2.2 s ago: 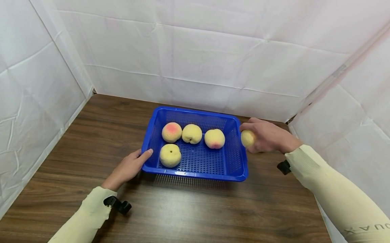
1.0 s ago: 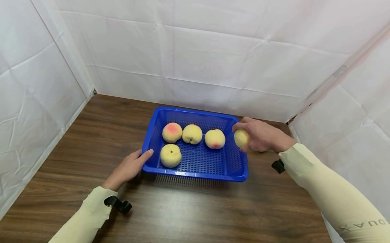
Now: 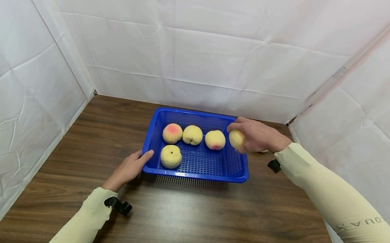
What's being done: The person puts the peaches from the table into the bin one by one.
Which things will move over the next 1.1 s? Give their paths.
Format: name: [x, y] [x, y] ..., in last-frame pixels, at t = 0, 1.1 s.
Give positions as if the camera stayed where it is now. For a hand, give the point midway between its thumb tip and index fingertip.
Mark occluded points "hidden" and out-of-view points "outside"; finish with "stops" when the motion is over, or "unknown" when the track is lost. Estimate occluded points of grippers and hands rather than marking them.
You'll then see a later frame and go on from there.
yellow peach with pink blush: [237, 138] [225, 137]
right hand: [234, 141] [223, 140]

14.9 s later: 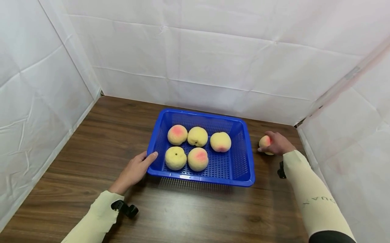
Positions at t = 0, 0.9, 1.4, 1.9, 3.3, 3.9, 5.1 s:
yellow peach with pink blush: [268, 144] [268, 145] [268, 144] [269, 141] [268, 134] [258, 133] hidden
right hand: [262, 140] [262, 142] [262, 141] [264, 139] [262, 136] [252, 134] unknown

